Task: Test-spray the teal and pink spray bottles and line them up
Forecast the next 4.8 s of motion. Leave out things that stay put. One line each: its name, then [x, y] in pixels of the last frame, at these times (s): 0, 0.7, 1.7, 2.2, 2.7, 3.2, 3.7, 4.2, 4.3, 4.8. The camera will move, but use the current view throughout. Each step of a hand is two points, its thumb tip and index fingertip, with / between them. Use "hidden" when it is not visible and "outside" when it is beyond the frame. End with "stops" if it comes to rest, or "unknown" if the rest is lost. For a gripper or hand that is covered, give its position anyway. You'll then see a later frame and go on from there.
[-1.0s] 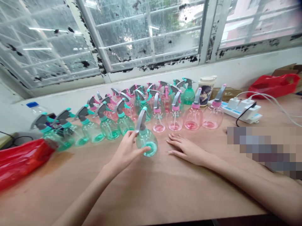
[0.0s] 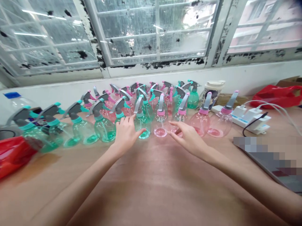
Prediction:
pink spray bottle with grey trigger head: [160, 120] [162, 133] [149, 183] [151, 177] [153, 167] [153, 165] [154, 164] stops
left hand: [145, 129]/[135, 116] [136, 144]/[134, 135] [159, 175]/[154, 141] [157, 160]/[164, 138] [159, 154]/[168, 141] [158, 153]/[163, 150] [161, 152]/[169, 136] [161, 151]/[168, 141] [161, 151]/[168, 141] [161, 154]/[169, 139]
right hand: [169, 132]/[168, 123] [157, 134]/[165, 127] [139, 225]/[149, 166] [174, 164]/[169, 151] [172, 161]/[167, 151] [173, 162]/[167, 150] stops

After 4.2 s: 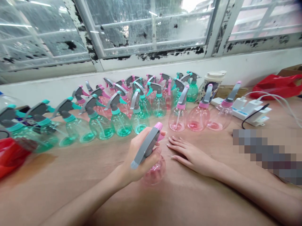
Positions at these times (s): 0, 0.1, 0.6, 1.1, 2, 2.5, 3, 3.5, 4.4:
left hand: [159, 148]/[166, 137] [160, 149]/[167, 138] [160, 151]/[167, 136] [158, 151]/[168, 137] [159, 151]/[166, 127] [161, 148]/[166, 138] [161, 147]/[164, 134] [161, 150]/[167, 126] [165, 151]/[168, 132]

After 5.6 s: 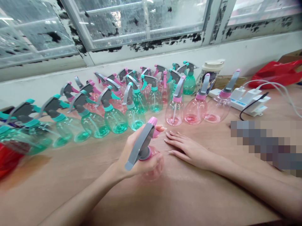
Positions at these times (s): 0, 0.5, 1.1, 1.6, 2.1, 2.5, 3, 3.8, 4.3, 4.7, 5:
pink spray bottle with grey trigger head: [149, 158] [149, 157] [150, 158] [151, 158] [156, 166] [159, 152] [156, 115] [154, 108] stops
pink spray bottle with grey trigger head: [175, 108] [175, 108] [175, 108] [175, 108] [175, 108] [175, 108] [175, 108] [175, 108] [173, 107] [175, 122] [152, 166]
left hand: [159, 154]/[162, 119] [157, 152]/[166, 126] [160, 152]/[161, 124] [164, 151]/[161, 123] [152, 166]/[145, 130] [151, 154]/[148, 139] [154, 116]/[148, 107] [152, 111]/[145, 98] [145, 122]/[139, 104] [149, 148]/[143, 132] [166, 159]/[154, 125]
right hand: [171, 153]/[164, 140] [171, 153]/[164, 140] [171, 154]/[164, 140] [170, 154]/[164, 140] [169, 154]/[163, 140] [171, 151]/[165, 143] [181, 135]/[176, 132] [177, 109]/[181, 97] [170, 108]/[176, 104] [168, 124]/[177, 117] [149, 169]/[154, 146]

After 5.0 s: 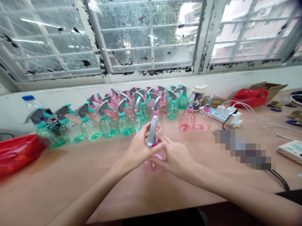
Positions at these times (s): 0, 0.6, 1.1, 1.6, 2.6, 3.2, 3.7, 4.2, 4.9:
pink spray bottle with grey trigger head: [154, 151] [153, 152] [156, 143] [156, 141] stops
left hand: [164, 145]/[156, 124] [157, 139]/[160, 130] [160, 135]/[164, 130] [160, 133]/[160, 132] [159, 136]/[163, 127] unknown
right hand: [151, 156]/[156, 141] [169, 151]/[166, 144] [164, 148]/[160, 141] [166, 149]/[161, 140] stops

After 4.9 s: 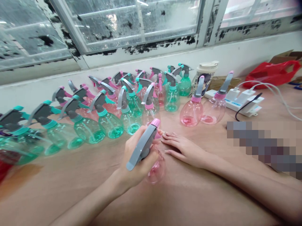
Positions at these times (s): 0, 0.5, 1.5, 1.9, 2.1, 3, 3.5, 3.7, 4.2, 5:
left hand: [154, 148]/[155, 143] [153, 150]/[152, 150] [155, 149]/[156, 145] [157, 149]/[161, 142] [158, 148]/[159, 144] [158, 146]/[161, 139] [158, 147]/[160, 141] [159, 147]/[160, 142] [160, 147]/[160, 143] [161, 143]/[160, 133]

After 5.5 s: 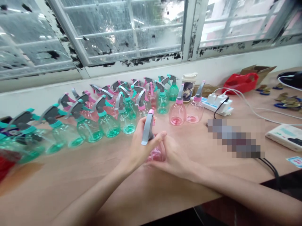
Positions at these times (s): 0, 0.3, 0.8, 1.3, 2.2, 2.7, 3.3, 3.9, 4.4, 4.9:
pink spray bottle with grey trigger head: [154, 147] [165, 132] [160, 115] [159, 112] stops
darker pink spray bottle with grey trigger head: [178, 109] [178, 109] [178, 109] [178, 109] [177, 109] [169, 135] [134, 169] [142, 153] stops
left hand: [163, 131]/[155, 120] [153, 149]/[149, 132] [147, 156]/[148, 147] [147, 158]/[148, 147] [145, 158]/[148, 144] [146, 155]/[146, 140] [135, 153]/[141, 141] [142, 139]/[144, 139] [142, 141]/[143, 139] [145, 137]/[144, 137]
right hand: [148, 162]/[151, 140] [161, 142]/[166, 125] [157, 122]/[162, 109] [157, 118]/[161, 105] [173, 105]/[178, 104] [165, 135]/[173, 130] [134, 178]/[138, 156] [157, 150]/[155, 142] [158, 150]/[156, 141] [160, 150]/[157, 143]

